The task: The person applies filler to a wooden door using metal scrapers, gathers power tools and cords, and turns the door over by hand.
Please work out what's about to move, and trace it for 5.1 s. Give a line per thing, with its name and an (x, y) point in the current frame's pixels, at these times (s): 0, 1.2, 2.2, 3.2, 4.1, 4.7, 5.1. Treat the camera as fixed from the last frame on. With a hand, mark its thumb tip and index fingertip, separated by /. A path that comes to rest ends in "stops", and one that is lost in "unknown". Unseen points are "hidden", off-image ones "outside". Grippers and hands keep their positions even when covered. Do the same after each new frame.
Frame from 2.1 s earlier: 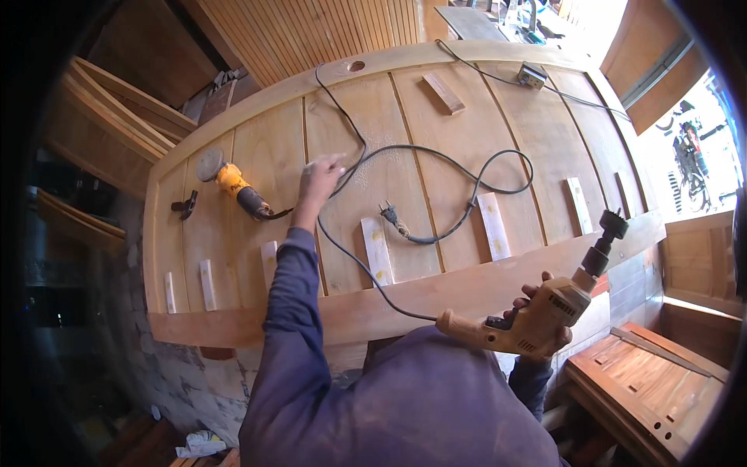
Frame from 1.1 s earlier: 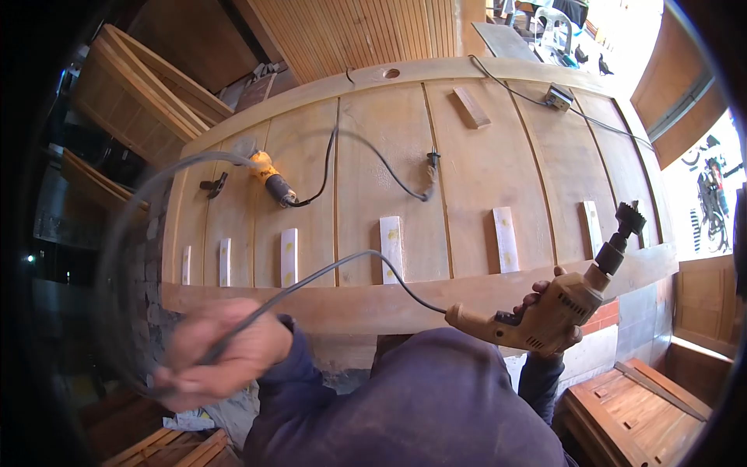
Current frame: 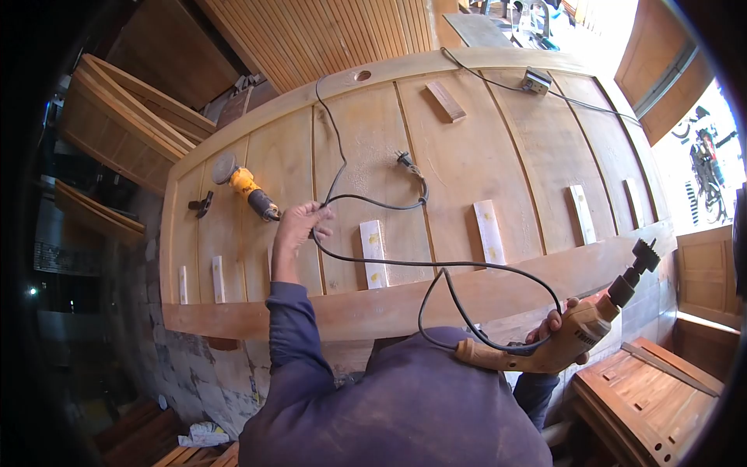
tan electric drill with hole saw and cord: (574, 333) (558, 362) (636, 420) (698, 303) (700, 162) (665, 82) (627, 21)
left hand: (327, 208)/(328, 211) (520, 351)/(535, 335) (667, 358)/(673, 352) (687, 213)/(688, 204) (661, 123)/(657, 118) (621, 144)/(617, 148) (608, 108)/(603, 112)
right hand: (583, 364)/(574, 297) (570, 392)/(561, 322) (642, 432)/(653, 403) (710, 303)/(704, 289) (706, 156)/(698, 153) (668, 77)/(661, 77) (628, 20)/(623, 19)

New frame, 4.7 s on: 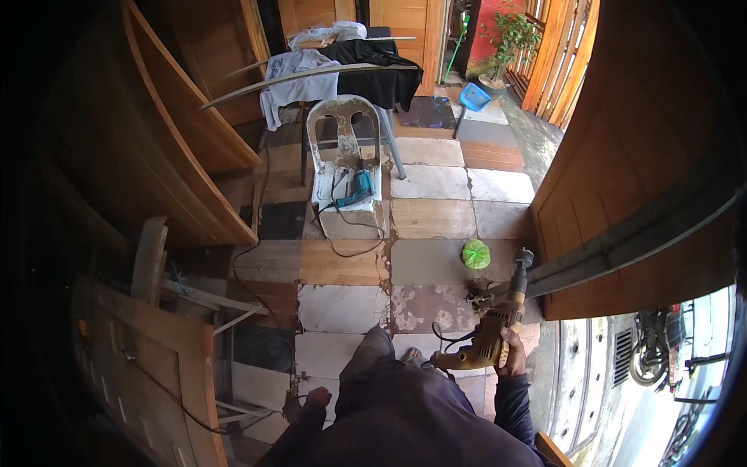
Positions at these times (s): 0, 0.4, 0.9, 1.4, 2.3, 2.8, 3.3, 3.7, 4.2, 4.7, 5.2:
tan electric drill with hole saw and cord: (495, 334) (467, 165) (442, 62) (462, 84) (467, 53) (376, 40) (356, 63) (354, 63) (367, 55) stops
left hand: (332, 394)/(329, 394) (355, 330)/(350, 332) (331, 165)/(322, 163) (378, 60)/(380, 56) (399, 53)/(392, 45) (373, 136)/(358, 131) (406, 227)/(391, 241) (403, 230)/(386, 241) (404, 259)/(395, 273) (409, 265)/(408, 277) (449, 291)/(448, 297)
right hand: (504, 331)/(494, 316) (452, 143)/(447, 140) (428, 37)/(420, 41) (454, 61)/(451, 71) (452, 34)/(454, 37) (380, 31)/(375, 21) (357, 54)/(352, 46) (359, 59)/(351, 46) (403, 141)/(391, 125) (413, 164)/(414, 163) (370, 203)/(368, 202)

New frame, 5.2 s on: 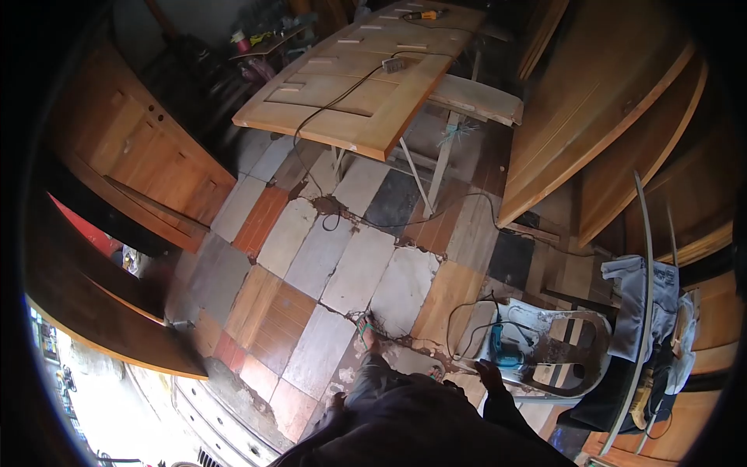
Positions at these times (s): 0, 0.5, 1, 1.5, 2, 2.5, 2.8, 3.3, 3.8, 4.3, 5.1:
small wooden block: (411, 46) (411, 46) (411, 46) (411, 46) (411, 46) (406, 46) (407, 36) (387, 49) (394, 54) (419, 26) (534, 45)
left hand: (350, 395)/(347, 391) (301, 320)/(299, 322) (326, 224)/(322, 232) (346, 97)/(346, 91) (376, 85)/(372, 79) (372, 85)/(362, 73) (368, 86)/(362, 77) (365, 69)/(367, 63) (395, 73)/(383, 65) (395, 81)/(385, 76) (426, 96)/(419, 80)
right hand: (474, 363)/(479, 361) (421, 324)/(430, 322) (431, 283)/(438, 289) (436, 164)/(443, 164) (415, 51)/(421, 47) (406, 50)/(411, 45) (401, 39)/(404, 43) (390, 56)/(395, 53) (394, 61)/(396, 53) (408, 35)/(413, 30) (528, 54)/(532, 50)

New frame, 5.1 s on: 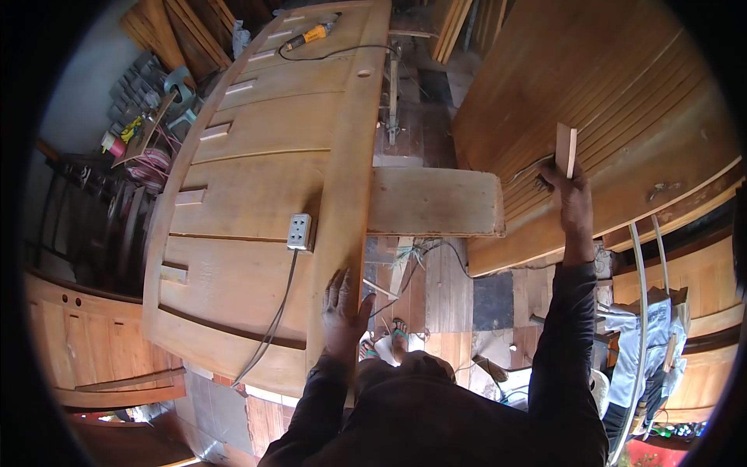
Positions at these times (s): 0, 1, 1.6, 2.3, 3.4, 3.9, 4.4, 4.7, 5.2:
small wooden block: (566, 151) hidden (315, 450) (212, 439) (141, 269) (155, 264) (168, 256) (168, 260) (148, 203)
left hand: (372, 297)/(350, 270) (321, 185)/(318, 168) (172, 370)/(164, 356) (181, 414)/(189, 399) (49, 333)/(49, 328) (128, 231)/(137, 221) (157, 278)/(158, 278) (160, 249)/(160, 242) (176, 196)/(178, 195)

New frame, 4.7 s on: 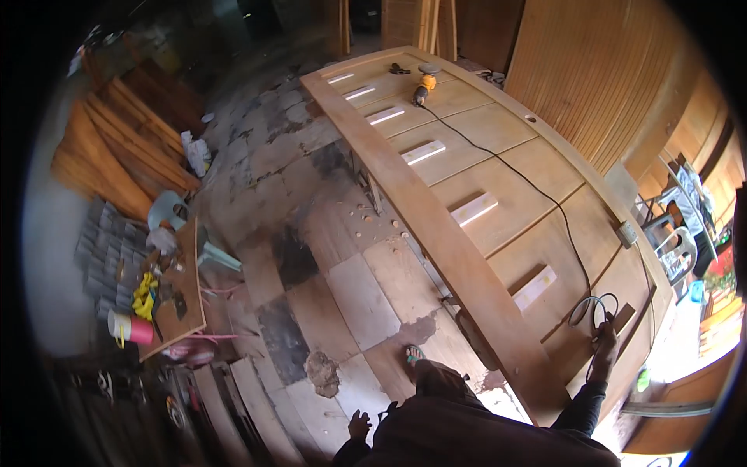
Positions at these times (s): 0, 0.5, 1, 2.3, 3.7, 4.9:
orange angle grinder with cord: (426, 84) (426, 84) (426, 84) (426, 84) (419, 81) (263, 197)
small wooden block: (622, 319) (642, 268) (512, 122) (451, 69) (427, 75) (237, 197)
left hand: (371, 421)/(366, 414) (337, 346)/(336, 344) (312, 260)/(316, 250) (394, 67)/(394, 56) (398, 75)/(401, 67) (398, 78)/(400, 71)
right hand: (608, 323)/(603, 315) (623, 263)/(629, 257) (504, 130)/(513, 128) (437, 75)/(444, 78) (410, 76)/(421, 81) (246, 172)/(274, 195)

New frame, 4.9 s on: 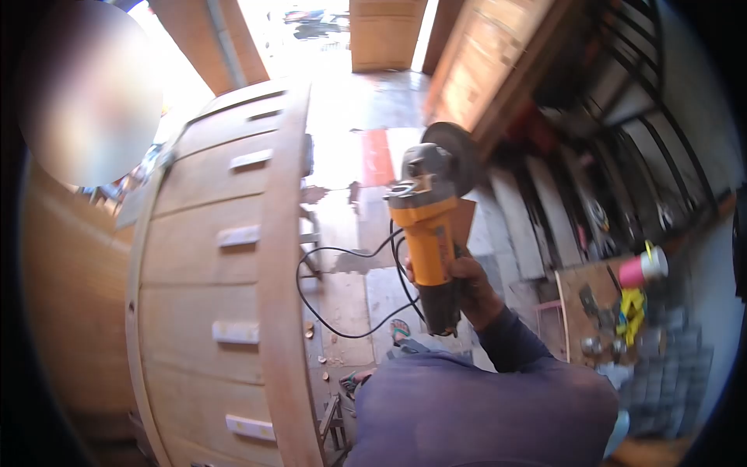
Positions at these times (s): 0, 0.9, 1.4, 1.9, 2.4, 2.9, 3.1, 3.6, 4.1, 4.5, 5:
orange angle grinder with cord: (430, 233) (550, 252) (547, 219) (565, 221) (573, 229) stops
small wooden block: (463, 222) (562, 265) (570, 241) (573, 230) (579, 234) (573, 227) (575, 234) (573, 245) (576, 248) (559, 217) (563, 205)
small dark hand tool: hidden (318, 171) (406, 164) (447, 179) (490, 185) (488, 189) (490, 190) (485, 196) (485, 198) (486, 202) (509, 205)
left hand: (202, 452)/(194, 459) (332, 171)/(320, 164) (403, 176)/(401, 158) (445, 187)/(443, 177) (490, 192)/(489, 187) (491, 189)/(488, 189) (492, 195)/(490, 191) (489, 200)/(486, 195) (487, 203)/(483, 196) (487, 208)/(484, 203) (505, 213)/(501, 207)
right hand: (453, 268)/(415, 240) (550, 269)/(534, 260) (548, 225)/(540, 225) (563, 222)/(563, 226) (570, 226)/(574, 236) (563, 220)/(572, 231) (568, 226)/(570, 235) (578, 242)/(570, 245) (580, 244)/(574, 252) (560, 213)/(560, 218) (545, 208)/(544, 213)

